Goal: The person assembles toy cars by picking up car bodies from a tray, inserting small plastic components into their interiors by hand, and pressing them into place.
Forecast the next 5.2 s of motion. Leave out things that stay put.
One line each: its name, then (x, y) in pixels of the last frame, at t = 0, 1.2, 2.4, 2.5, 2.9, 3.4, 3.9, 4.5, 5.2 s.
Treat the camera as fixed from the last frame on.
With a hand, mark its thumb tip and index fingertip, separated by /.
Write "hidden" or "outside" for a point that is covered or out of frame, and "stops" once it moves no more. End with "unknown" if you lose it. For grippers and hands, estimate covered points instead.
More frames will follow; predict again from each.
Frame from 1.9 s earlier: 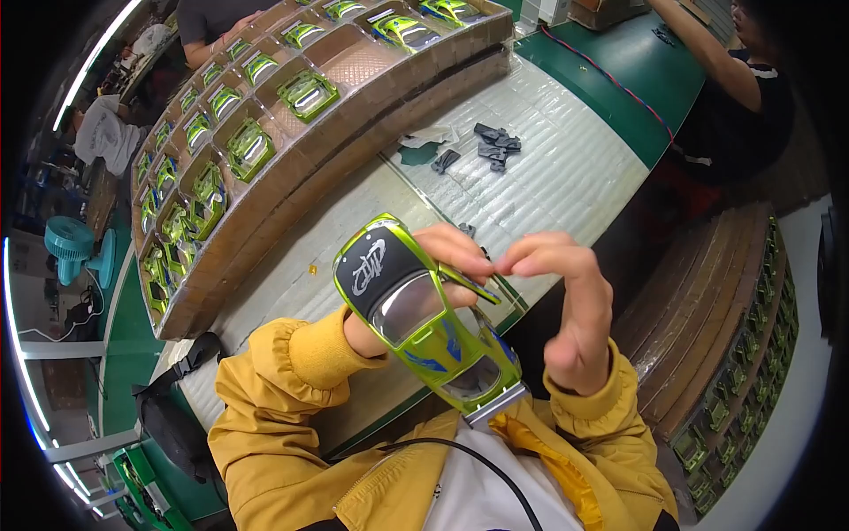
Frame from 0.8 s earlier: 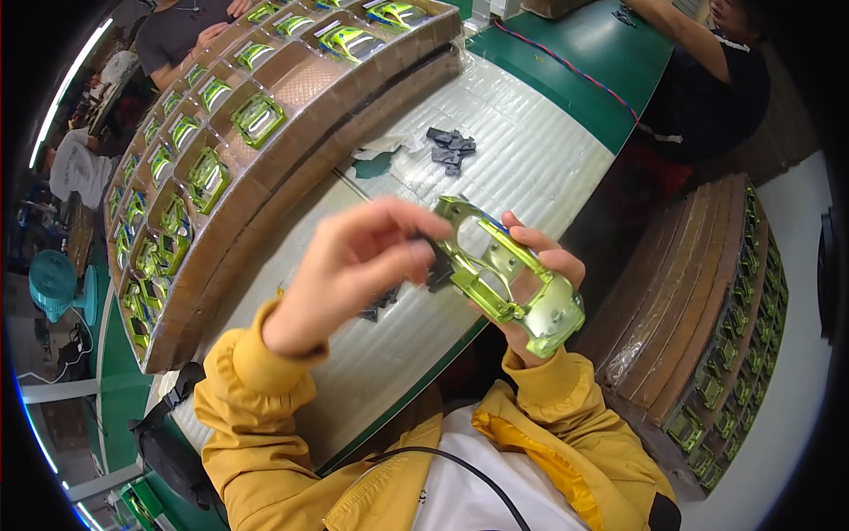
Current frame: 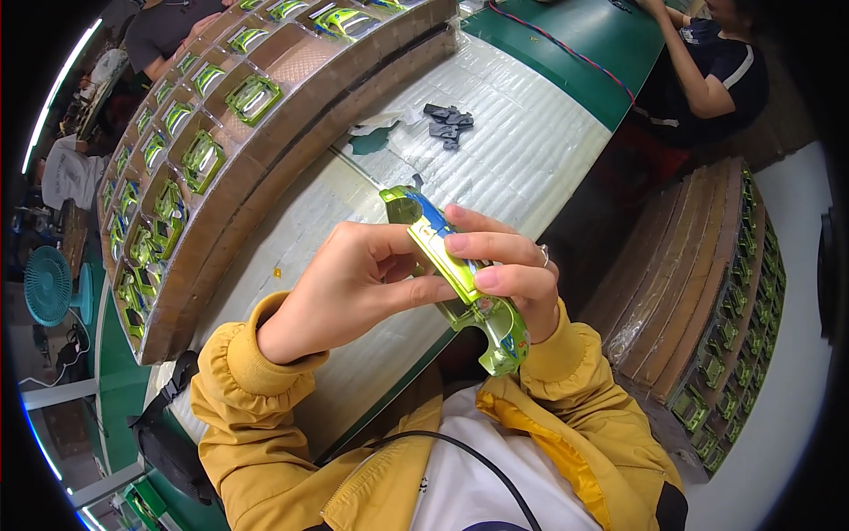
green toy car body: (458, 276) (467, 293) (482, 300) (481, 298) (501, 314) (508, 318) (514, 320) (516, 335) (528, 349)
small black plastic insert: (424, 269) (449, 290) (452, 280) (453, 279) hidden hidden hidden hidden hidden
left hand: (448, 292)/(445, 272) (434, 324)/(452, 308) (445, 347)/(472, 333) (447, 343)/(470, 326) (455, 338)/(459, 228) (466, 380)/(473, 276) (482, 377)/(477, 282) (474, 393)/(455, 311) (476, 415)/(460, 330)
right hand: (440, 295)/(473, 276) (456, 313)/(494, 266) (457, 319)/(508, 260) (447, 327)/(503, 266) (518, 266)/(501, 204) (479, 308)/(514, 280) (488, 308)/(525, 272) (489, 326)/(532, 290) (536, 336)/(540, 312)

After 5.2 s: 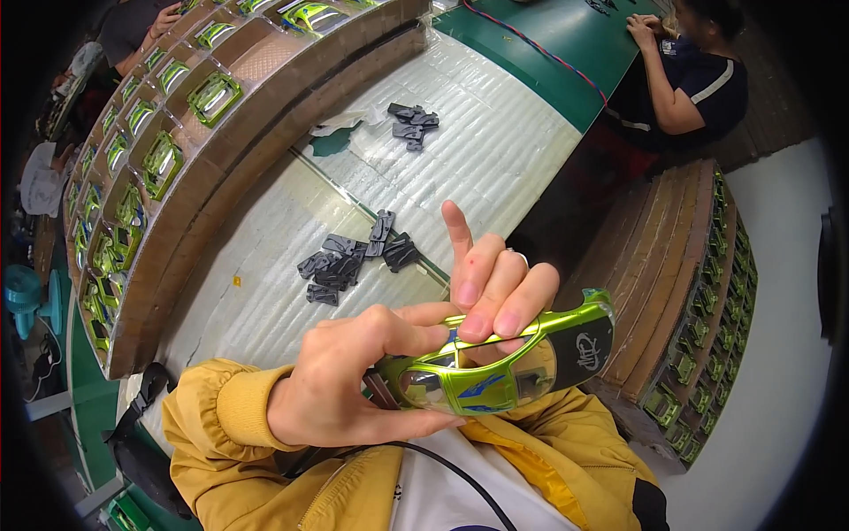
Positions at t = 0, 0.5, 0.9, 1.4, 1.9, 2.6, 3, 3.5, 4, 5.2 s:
green toy car body: (494, 361) (485, 357) (471, 322) (461, 299) (259, 66) (260, 50) stops
green toy car body: (312, 16) (312, 16) (312, 16) (312, 16) (312, 16) (324, 27) outside (491, 286) (465, 243) (439, 293)
small black plastic insert: hidden hidden hidden hidden hidden hidden hidden hidden (392, 213) (449, 322)
left hand: (443, 426)/(422, 344) (453, 418)/(417, 326) (446, 396)/(412, 298) (444, 372)/(402, 269) (254, 133)/(230, 54) (300, 41)/(335, 21) outside (431, 246)/(438, 236) (387, 224)/(373, 218) (409, 331)/(423, 313)
right hand: (502, 351)/(506, 325) (472, 349)/(500, 312) (429, 301)/(463, 275) (449, 275)/(460, 193) (487, 220)/(489, 204) (470, 223)/(468, 217) (487, 213)/(492, 171) (531, 322)/(475, 193) (460, 278)/(489, 184) (422, 351)/(478, 252)

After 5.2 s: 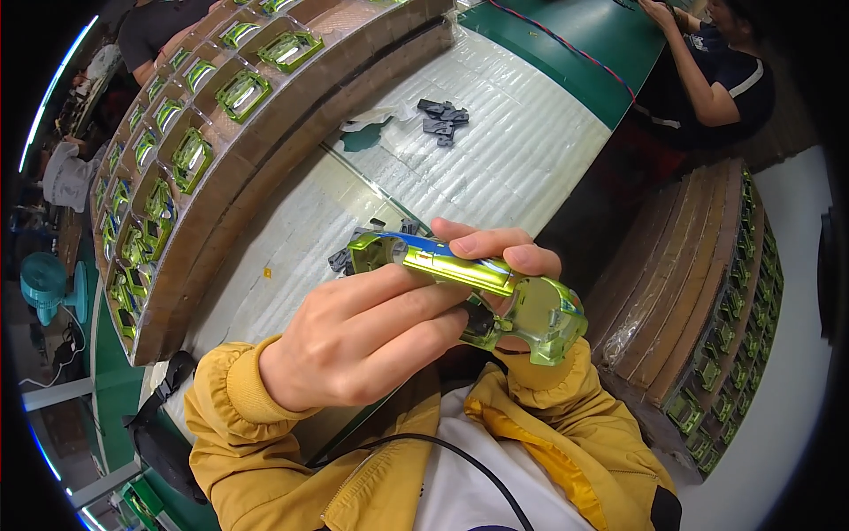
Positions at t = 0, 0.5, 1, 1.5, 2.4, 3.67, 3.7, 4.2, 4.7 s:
green toy car body: (467, 289) (451, 274) (436, 269) (437, 278) (443, 285) (359, 280) (354, 281) (364, 299) (365, 320)
small black plastic insert: (476, 319) (440, 250) (434, 243) (430, 242) (436, 247) hidden hidden hidden hidden
left hand: (436, 327)/(451, 309) (411, 273)/(421, 257) (409, 262)/(417, 242) (413, 254)/(399, 244) (421, 256)/(400, 247) (401, 262)/(369, 225) (401, 261)/(367, 225) (417, 271)/(383, 235) (411, 293)/(408, 267)
right hand: (448, 347)/(507, 249) (417, 340)/(448, 212) (396, 323)/(439, 218) (382, 326)/(435, 233) (384, 326)/(447, 235) (445, 261)/(449, 220) (438, 266)/(439, 228) (406, 269)/(431, 251) (408, 283)/(441, 289)

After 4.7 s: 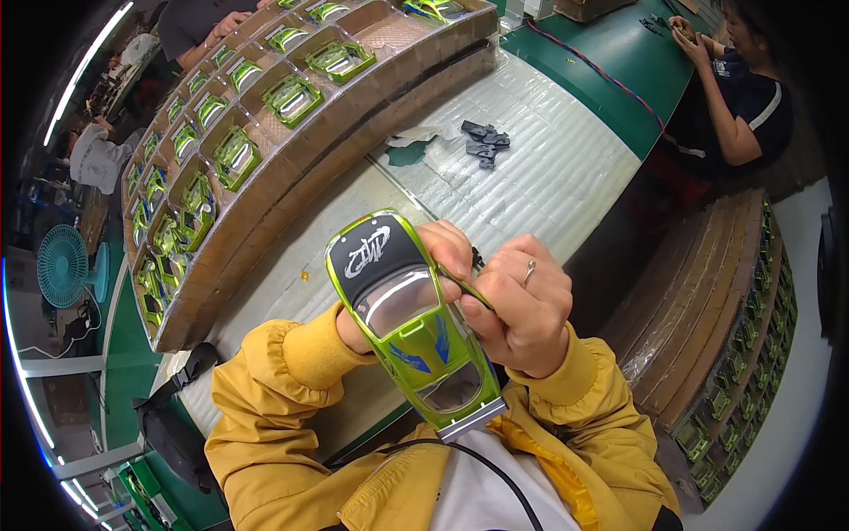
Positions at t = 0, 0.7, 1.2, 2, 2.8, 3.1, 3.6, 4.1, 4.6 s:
green toy car body: (414, 325) (423, 316) (475, 266) (555, 254) (570, 244) (529, 277) (520, 291) (528, 296) (524, 309)
small black plastic insert: hidden hidden hidden hidden (479, 219) (510, 287) (515, 316) (530, 333) (525, 341)
left hand: (455, 304)/(454, 280) (454, 289)/(454, 262) (463, 252)/(457, 232) (458, 180)/(461, 167) (459, 226)/(464, 216) (483, 277)/(485, 274) (489, 310)/(508, 295) (495, 339)/(517, 317) (478, 347)/(510, 329)
right hand: (453, 294)/(481, 302) (451, 297)/(482, 285) (485, 339)/(490, 217) (523, 291)/(565, 209) (545, 262)/(586, 205) (490, 309)/(540, 252) (485, 321)/(528, 273) (513, 333)/(545, 286) (508, 339)/(541, 304)

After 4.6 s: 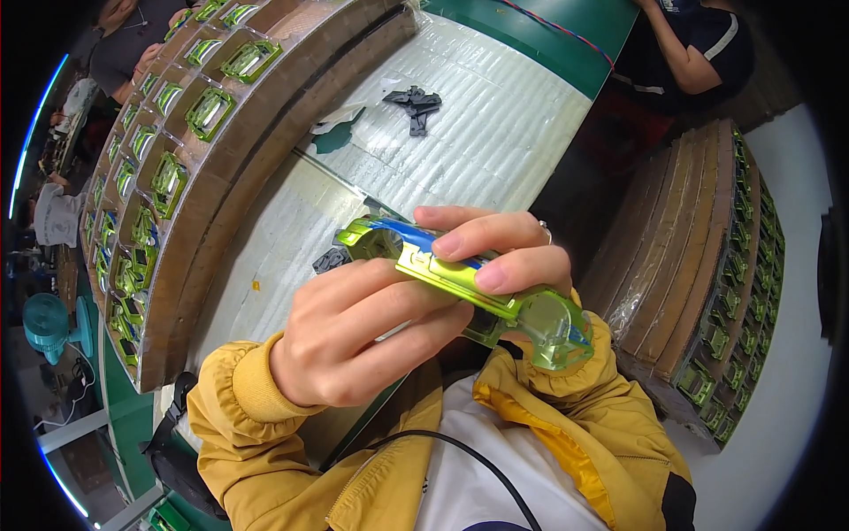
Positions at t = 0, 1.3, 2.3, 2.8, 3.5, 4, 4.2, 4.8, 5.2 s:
green toy car body: (467, 285) (467, 286) (502, 311) (508, 315) (486, 284) (492, 264) (325, 44) (300, 9) (300, 9)
left hand: (428, 335)/(456, 311) (418, 312)/(417, 218) (458, 371)/(445, 254) (458, 361)/(444, 268) (453, 340)/(410, 224) (420, 241)/(462, 231) (321, 71)/(255, 16) (336, 6)/outside outside
right hand: (454, 323)/(478, 280) (461, 275)/(443, 218) (470, 292)/(512, 267) (448, 311)/(487, 281) (451, 261)/(473, 240) (463, 241)/(471, 183) (465, 183)/(477, 140) (470, 178)/(468, 170) (472, 178)/(474, 157)

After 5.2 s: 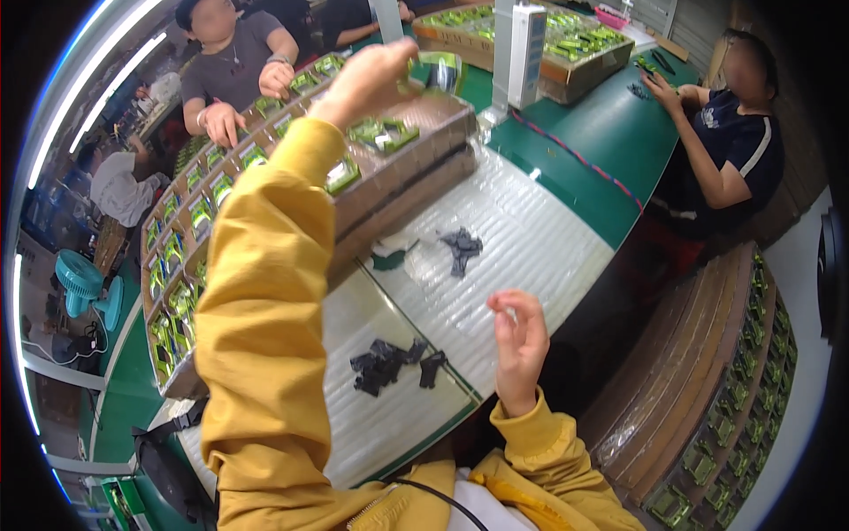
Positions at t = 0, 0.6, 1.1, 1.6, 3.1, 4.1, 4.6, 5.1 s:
green toy car body: (431, 73) (531, 355) (517, 328) (499, 342) (497, 374) (504, 364) (499, 360) (499, 354)
small black plastic insert: hidden hidden (475, 277) (495, 330) (504, 406) (506, 391) (503, 382) (500, 378)
left hand: (421, 91)/(416, 60) (482, 292)/(491, 292) (463, 283)/(464, 268) (482, 337)/(482, 323) (483, 403)/(494, 395) (482, 397)/(497, 386) (481, 387)/(494, 379) (477, 383)/(493, 375)
right hand: (498, 317)/(502, 300) (539, 383)/(529, 301) (501, 356)/(531, 297) (467, 370)/(511, 309) (484, 423)/(518, 360) (489, 412)/(528, 341) (485, 409)/(523, 333) (482, 403)/(517, 326)

